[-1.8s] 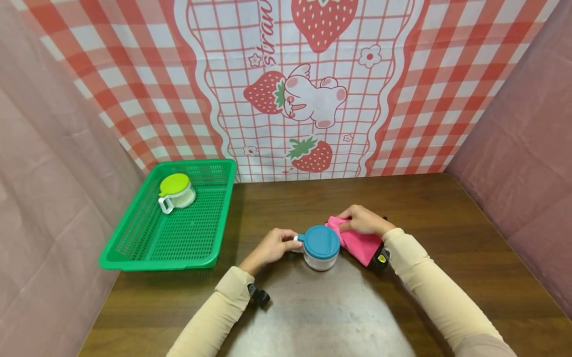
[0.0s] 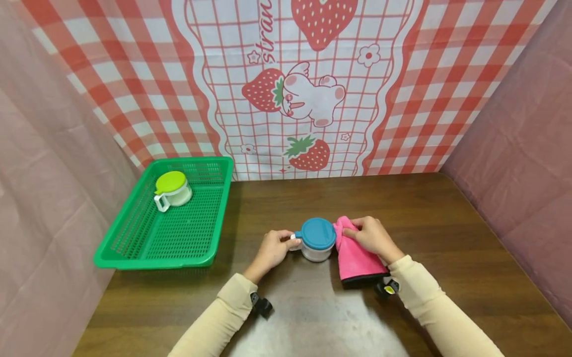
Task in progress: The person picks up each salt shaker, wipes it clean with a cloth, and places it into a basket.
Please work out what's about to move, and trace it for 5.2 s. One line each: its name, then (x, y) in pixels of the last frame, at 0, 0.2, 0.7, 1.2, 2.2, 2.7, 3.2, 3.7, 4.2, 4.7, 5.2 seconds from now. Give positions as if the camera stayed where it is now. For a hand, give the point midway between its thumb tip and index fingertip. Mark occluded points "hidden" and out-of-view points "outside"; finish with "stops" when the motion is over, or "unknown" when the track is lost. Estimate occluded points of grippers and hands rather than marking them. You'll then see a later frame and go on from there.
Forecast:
pink cloth with black trim: (357, 256) (355, 258) (351, 263) (345, 268) (328, 283) (326, 285) (321, 289) (323, 291) (341, 290) (358, 282) (366, 267)
right hand: (347, 227) (348, 230) (349, 238) (352, 244) (337, 256) (335, 257) (325, 262) (323, 264) (334, 264) (349, 257) (358, 240)

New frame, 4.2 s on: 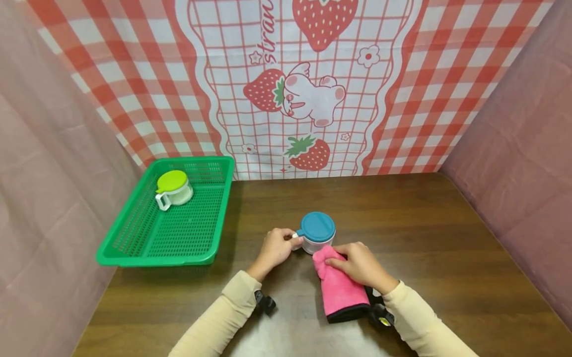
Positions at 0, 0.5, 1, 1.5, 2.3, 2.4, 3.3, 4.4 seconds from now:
pink cloth with black trim: (341, 288) (358, 280) (366, 265) (369, 254) (363, 239) (362, 238) (349, 235) (348, 226)
right hand: (334, 262) (349, 255) (358, 238) (362, 227) (356, 214) (355, 214) (337, 217) (325, 227)

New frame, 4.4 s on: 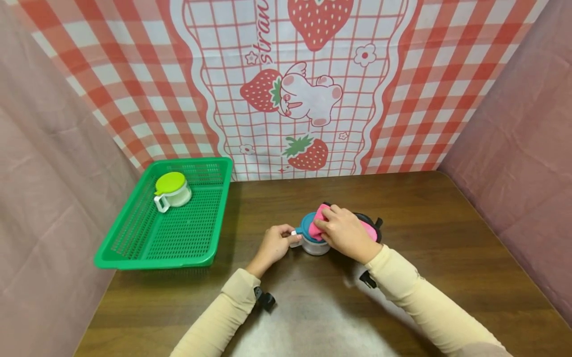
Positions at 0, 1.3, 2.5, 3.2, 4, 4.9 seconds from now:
pink cloth with black trim: (347, 225) (344, 217) (351, 235) (354, 245) (349, 249) (336, 246)
right hand: (323, 227) (312, 214) (337, 215) (341, 224) (335, 228) (317, 227)

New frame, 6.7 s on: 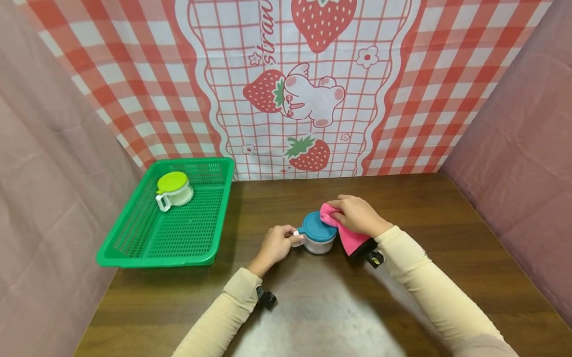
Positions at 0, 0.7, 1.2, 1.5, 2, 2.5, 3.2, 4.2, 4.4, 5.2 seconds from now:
pink cloth with black trim: (349, 234) (354, 239) (357, 247) (358, 250) (363, 262) (366, 266) (372, 267) (378, 263) stops
right hand: (333, 209) (343, 214) (347, 220) (349, 225) (350, 236) (350, 241) (356, 241) (364, 240) stops

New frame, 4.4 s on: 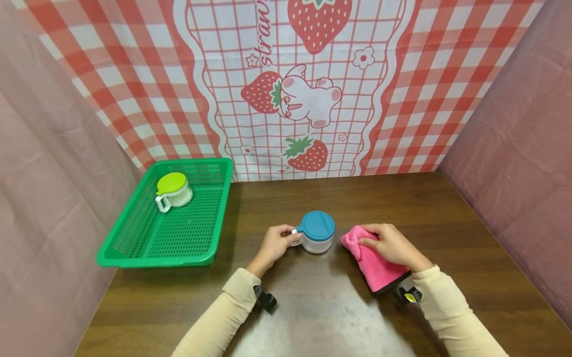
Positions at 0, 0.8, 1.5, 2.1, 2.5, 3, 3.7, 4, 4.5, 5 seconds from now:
salt shaker with blue lid: (317, 231) (312, 229) (307, 222) (299, 218) (293, 210) (282, 199) (261, 189) (249, 181) (230, 171) (217, 167)
pink cloth with black trim: (376, 262) (379, 262) (379, 259) (382, 256) (384, 254) (388, 253) (391, 254) (394, 254) stops
left hand: (306, 233) (302, 231) (295, 225) (288, 220) (281, 215) (270, 205) (248, 194) (237, 188) (219, 178) (208, 174)
right hand: (362, 239) (365, 239) (365, 235) (370, 233) (372, 231) (376, 229) (381, 229) stops

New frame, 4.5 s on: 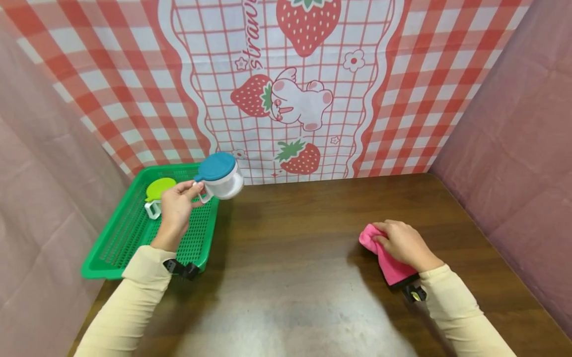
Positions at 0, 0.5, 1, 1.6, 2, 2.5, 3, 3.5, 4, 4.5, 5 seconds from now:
salt shaker with blue lid: (221, 176) (207, 171) (196, 167) (187, 170) (188, 175) (190, 177) (191, 181) (193, 184) (195, 187) (197, 190) (200, 190)
left hand: (209, 183) (197, 179) (187, 174) (178, 176) (177, 180) (181, 181) (183, 185) (187, 188) (188, 190) (191, 191) (195, 192)
right hand: (379, 231) (379, 233) (371, 239) stops

